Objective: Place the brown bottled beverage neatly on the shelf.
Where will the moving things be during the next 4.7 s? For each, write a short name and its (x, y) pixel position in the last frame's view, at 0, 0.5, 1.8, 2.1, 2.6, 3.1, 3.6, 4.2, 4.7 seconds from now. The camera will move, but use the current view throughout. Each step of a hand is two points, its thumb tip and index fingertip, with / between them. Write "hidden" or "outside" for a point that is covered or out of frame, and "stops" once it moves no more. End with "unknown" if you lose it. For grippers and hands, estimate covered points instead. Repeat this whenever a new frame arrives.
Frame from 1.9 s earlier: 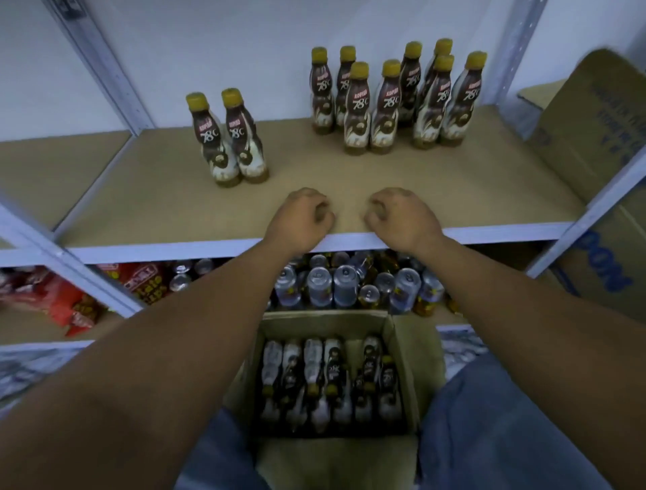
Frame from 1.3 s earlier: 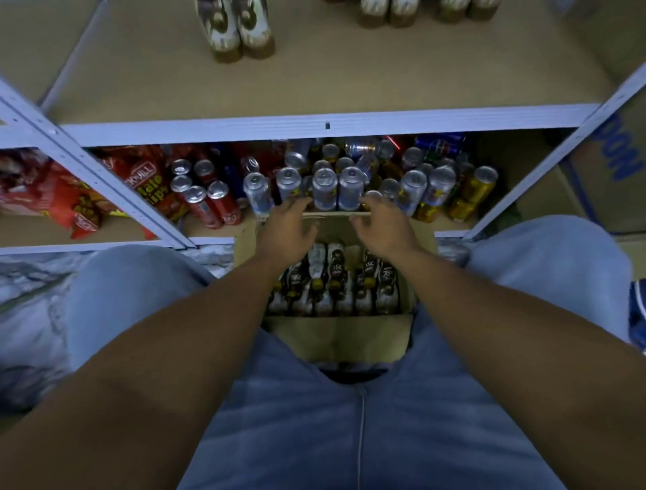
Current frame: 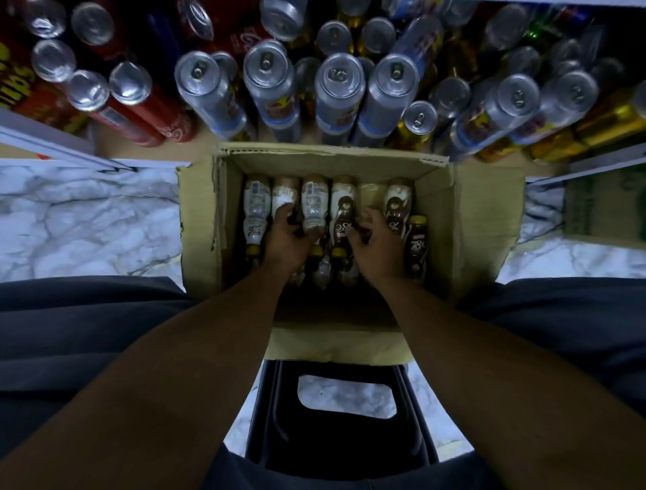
brown coffee bottle with yellow cap: (314, 208) (314, 210) (303, 176) (291, 116) hidden hidden hidden hidden hidden
brown coffee bottle with yellow cap: (342, 211) (343, 212) (397, 185) (503, 153) hidden hidden hidden hidden hidden
left hand: (321, 234)/(301, 211) (316, 227)/(295, 208) (297, 170)/(238, 114) unknown
right hand: (346, 227)/(360, 209) (334, 229)/(360, 205) (414, 161)/(454, 120) unknown

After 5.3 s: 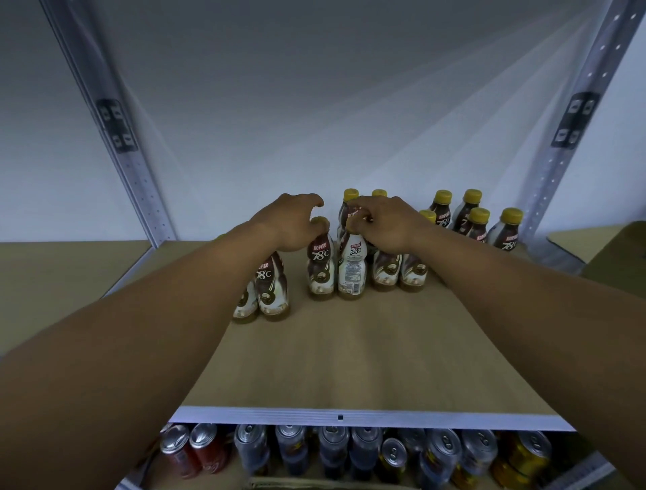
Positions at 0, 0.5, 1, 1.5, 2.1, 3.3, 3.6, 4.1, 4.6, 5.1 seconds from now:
left hand: (328, 219)/(322, 203) (324, 227)/(325, 217) (323, 228)/(324, 216) (324, 226)/(325, 215) (321, 226)/(324, 214) (326, 222)/(325, 198) (317, 312)/(311, 306) outside outside outside
right hand: (350, 218)/(348, 210) (347, 224)/(358, 221) (350, 221)/(345, 214) (345, 222)/(351, 218) (350, 224)/(353, 216) (357, 235)/(357, 207) (362, 305)/(366, 297) outside/(356, 464) outside outside

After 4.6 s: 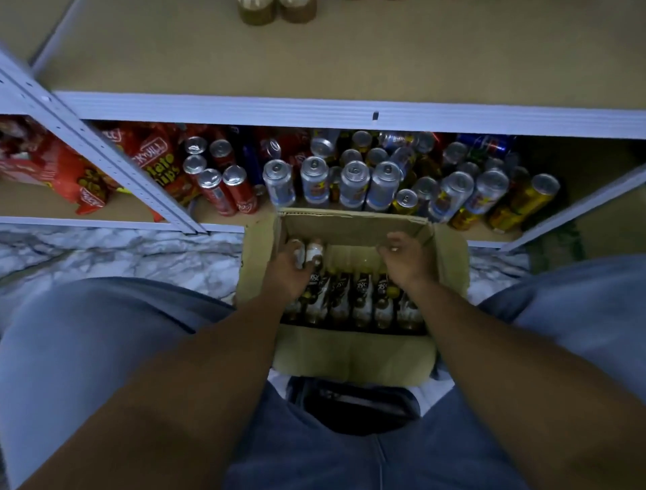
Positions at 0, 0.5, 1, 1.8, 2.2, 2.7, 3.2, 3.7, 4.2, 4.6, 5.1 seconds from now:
brown coffee bottle with yellow cap: (296, 254) (294, 258) (295, 262) (302, 249) (327, 222) (402, 120) outside outside outside stops
brown coffee bottle with yellow cap: (396, 264) (397, 263) (395, 267) (392, 258) (403, 224) (464, 128) outside outside outside outside outside
left hand: (317, 261)/(304, 251) (316, 262)/(298, 242) (312, 269)/(291, 243) (313, 252)/(291, 229) (337, 217)/(312, 188) (449, 92)/outside outside outside outside outside outside
right hand: (379, 243)/(385, 235) (379, 258)/(397, 243) (376, 264)/(402, 244) (386, 255)/(411, 231) (402, 211)/(430, 185) (493, 87)/(559, 9) outside outside outside outside outside

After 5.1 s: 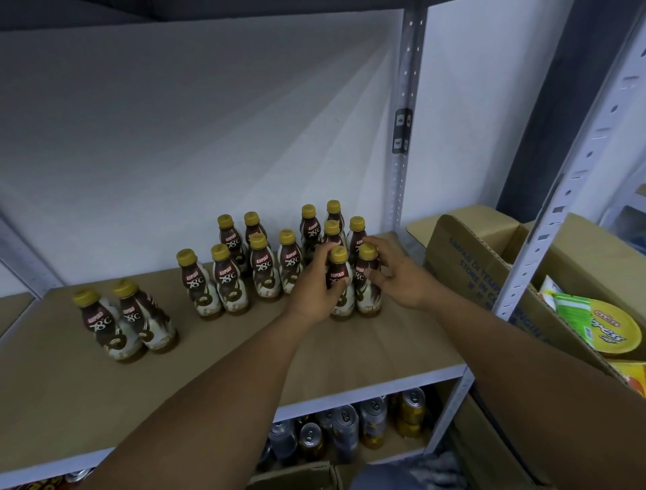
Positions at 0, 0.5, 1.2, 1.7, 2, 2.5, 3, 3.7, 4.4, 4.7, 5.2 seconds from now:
left hand: (347, 278)/(336, 243) (346, 280)/(337, 243) (347, 279)/(337, 242) (344, 272)/(341, 225) (344, 273)/(349, 244) (349, 273)/(347, 240) (348, 273)/(347, 239) (339, 302)/(328, 256) (255, 489)/(257, 448) outside outside
right hand: (359, 268)/(360, 238) (362, 266)/(364, 246) (369, 264)/(356, 245) (365, 269)/(364, 238) (369, 268)/(365, 243) (370, 265)/(362, 241) (373, 263)/(363, 238) (381, 296)/(386, 247) (281, 481)/(293, 456) outside outside

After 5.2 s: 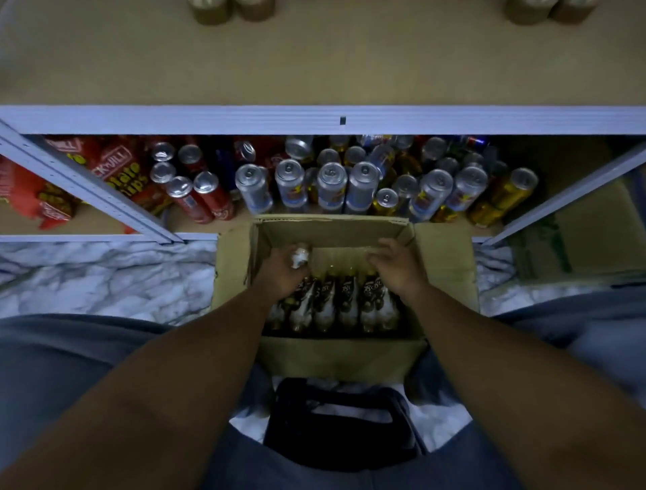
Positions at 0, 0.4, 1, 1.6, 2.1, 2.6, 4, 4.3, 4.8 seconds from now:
brown coffee bottle with yellow cap: (299, 260) (298, 270) (301, 270) (316, 242) (327, 183) (353, 51) outside outside outside
brown coffee bottle with yellow cap: (388, 306) (382, 295) (379, 293) (369, 255) (406, 222) outside outside outside outside
left hand: (317, 266)/(302, 254) (311, 265)/(295, 248) (312, 267)/(294, 248) (321, 249)/(309, 232) (356, 192)/(321, 138) outside outside outside outside
right hand: (367, 255)/(375, 240) (365, 268)/(377, 252) (370, 278)/(384, 259) (369, 243)/(387, 221) (396, 194)/(432, 165) outside outside outside outside

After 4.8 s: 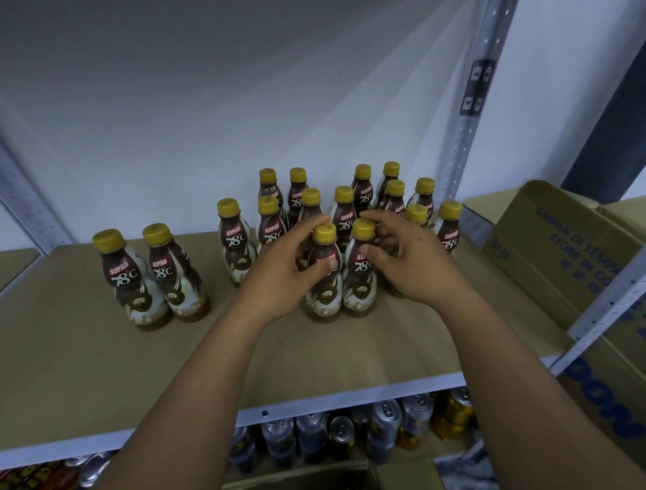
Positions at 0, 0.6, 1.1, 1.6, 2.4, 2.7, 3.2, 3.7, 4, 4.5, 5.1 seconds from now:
left hand: (332, 262)/(329, 213) (333, 264)/(327, 213) (332, 264)/(322, 211) (334, 270)/(316, 211) (300, 420)/(300, 376) outside/(260, 464) outside outside outside outside (189, 462)/(182, 381)
right hand: (364, 247)/(360, 213) (365, 252)/(361, 213) (365, 250)/(362, 210) (363, 254)/(369, 207) (329, 424)/(333, 394) outside/(320, 480) outside outside outside outside/(286, 484) (206, 443)/(218, 369)

